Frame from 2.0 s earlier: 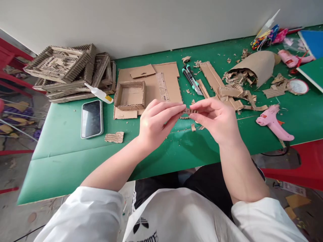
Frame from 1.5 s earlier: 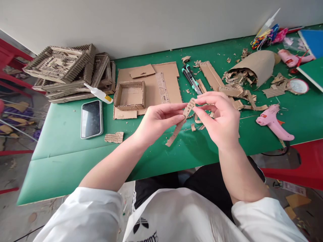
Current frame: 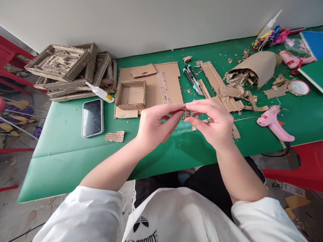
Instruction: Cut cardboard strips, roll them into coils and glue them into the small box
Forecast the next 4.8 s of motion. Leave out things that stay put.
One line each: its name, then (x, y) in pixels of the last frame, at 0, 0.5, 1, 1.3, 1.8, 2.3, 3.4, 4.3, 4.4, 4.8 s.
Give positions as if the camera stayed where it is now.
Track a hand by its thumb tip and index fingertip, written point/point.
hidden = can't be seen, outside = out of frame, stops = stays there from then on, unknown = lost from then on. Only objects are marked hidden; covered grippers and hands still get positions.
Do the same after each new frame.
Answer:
left hand: (183, 113)/(188, 108) (188, 114)/(185, 113) (190, 118)/(184, 115) (189, 115)/(180, 113) (188, 113)/(181, 113) (188, 116)/(179, 107) (188, 112)/(181, 114) (189, 114)/(184, 115) (190, 116)/(186, 114) (189, 118)/(181, 115)
right hand: (187, 119)/(185, 110) (188, 117)/(189, 111) (186, 118)/(190, 119) (183, 121)/(187, 117) (186, 118)/(186, 113) (186, 122)/(181, 115) (187, 119)/(188, 114) (187, 122)/(188, 113) (187, 123)/(191, 114) (183, 130)/(183, 108)

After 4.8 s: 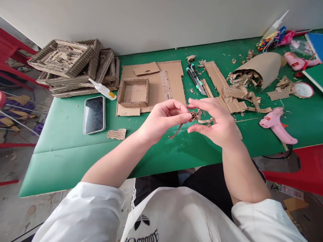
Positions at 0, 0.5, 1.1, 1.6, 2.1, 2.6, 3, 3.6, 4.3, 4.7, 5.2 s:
left hand: (194, 117)/(186, 115) (195, 117)/(188, 114) (194, 115)/(185, 114) (195, 118)/(182, 115) (195, 117)/(187, 114) (193, 114)/(183, 114) (194, 115)/(187, 115) (193, 114)/(189, 110) (194, 115)/(185, 109) (194, 115)/(186, 109) (190, 111)/(184, 111)
right hand: (187, 130)/(187, 108) (189, 120)/(192, 112) (189, 123)/(192, 114) (189, 127)/(186, 116) (188, 120)/(193, 113) (190, 120)/(191, 112) (186, 126)/(192, 112) (192, 117)/(195, 111) (197, 116)/(198, 108) (198, 112)/(197, 113) (192, 120)/(190, 108)

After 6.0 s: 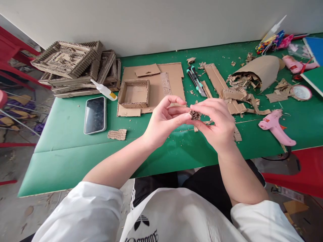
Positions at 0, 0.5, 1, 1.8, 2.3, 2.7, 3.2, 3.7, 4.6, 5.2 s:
corrugated cardboard strip: (194, 115) (190, 114) (170, 116) (129, 125) (100, 115) (73, 108) (74, 112) (100, 116) (106, 120) (109, 119)
white glue bottle with yellow label: (105, 91) (105, 91) (105, 91) (105, 91) (105, 91) (105, 88) (87, 68) (77, 86) (84, 96) (77, 75)
left hand: (193, 115)/(183, 107) (192, 116)/(183, 105) (160, 112)/(163, 113) (119, 122)/(132, 127) (99, 118)/(103, 112) (73, 112)/(75, 104) (72, 112)/(79, 108) (99, 117)/(105, 113) (104, 121)/(111, 119) (107, 119)/(113, 119)
right hand: (189, 121)/(190, 109) (190, 118)/(187, 107) (169, 121)/(169, 112) (130, 129)/(126, 122) (103, 105)/(104, 89) (99, 96)/(102, 83) (79, 78)/(83, 62) (50, 99)/(73, 91) (49, 103)/(84, 99) (74, 90)/(64, 72)

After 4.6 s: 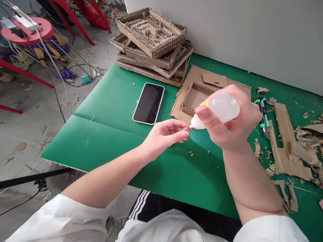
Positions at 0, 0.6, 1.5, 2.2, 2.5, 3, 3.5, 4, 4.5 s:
white glue bottle with yellow label: (217, 111) (231, 84) (239, 85) (225, 102) (220, 105) (216, 106) (241, 92) (217, 104) (215, 106)
right hand: (194, 110)/(198, 107) (210, 99)/(222, 74) (241, 69)/(227, 70) (222, 86)/(216, 113) (214, 94)/(215, 119) (207, 95)/(212, 118) (221, 84)/(226, 85) (200, 93)/(212, 113) (208, 83)/(215, 110)

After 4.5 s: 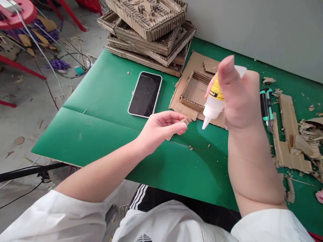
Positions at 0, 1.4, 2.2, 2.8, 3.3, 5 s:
white glue bottle with yellow label: (220, 94) (217, 97) (218, 97) (227, 97) (223, 110) hidden
right hand: (214, 63)/(219, 100) (205, 81)/(217, 110) (204, 85)/(215, 112) (201, 96)/(208, 104) (194, 118)/(202, 112) (203, 125)/(207, 112)

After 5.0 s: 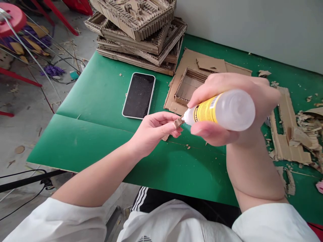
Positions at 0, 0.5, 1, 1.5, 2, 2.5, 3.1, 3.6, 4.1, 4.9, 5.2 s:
corrugated cardboard strip: (178, 123) (179, 121) (174, 118) (174, 122) (177, 128) (179, 133) (182, 135) (186, 138) (189, 139) (184, 137) (184, 138)
white glue bottle with yellow label: hidden hidden hidden (238, 123) (232, 136) (243, 140) stops
left hand: (179, 121)/(180, 120) (180, 121)/(181, 120) (173, 119)/(176, 118) (180, 129)/(174, 117) (184, 135)/(180, 125) (189, 138)/(179, 131) (190, 143)/(186, 133) (191, 149)/(197, 136) (191, 145)/(195, 131) (187, 133)/(191, 142) (188, 128)/(190, 142)

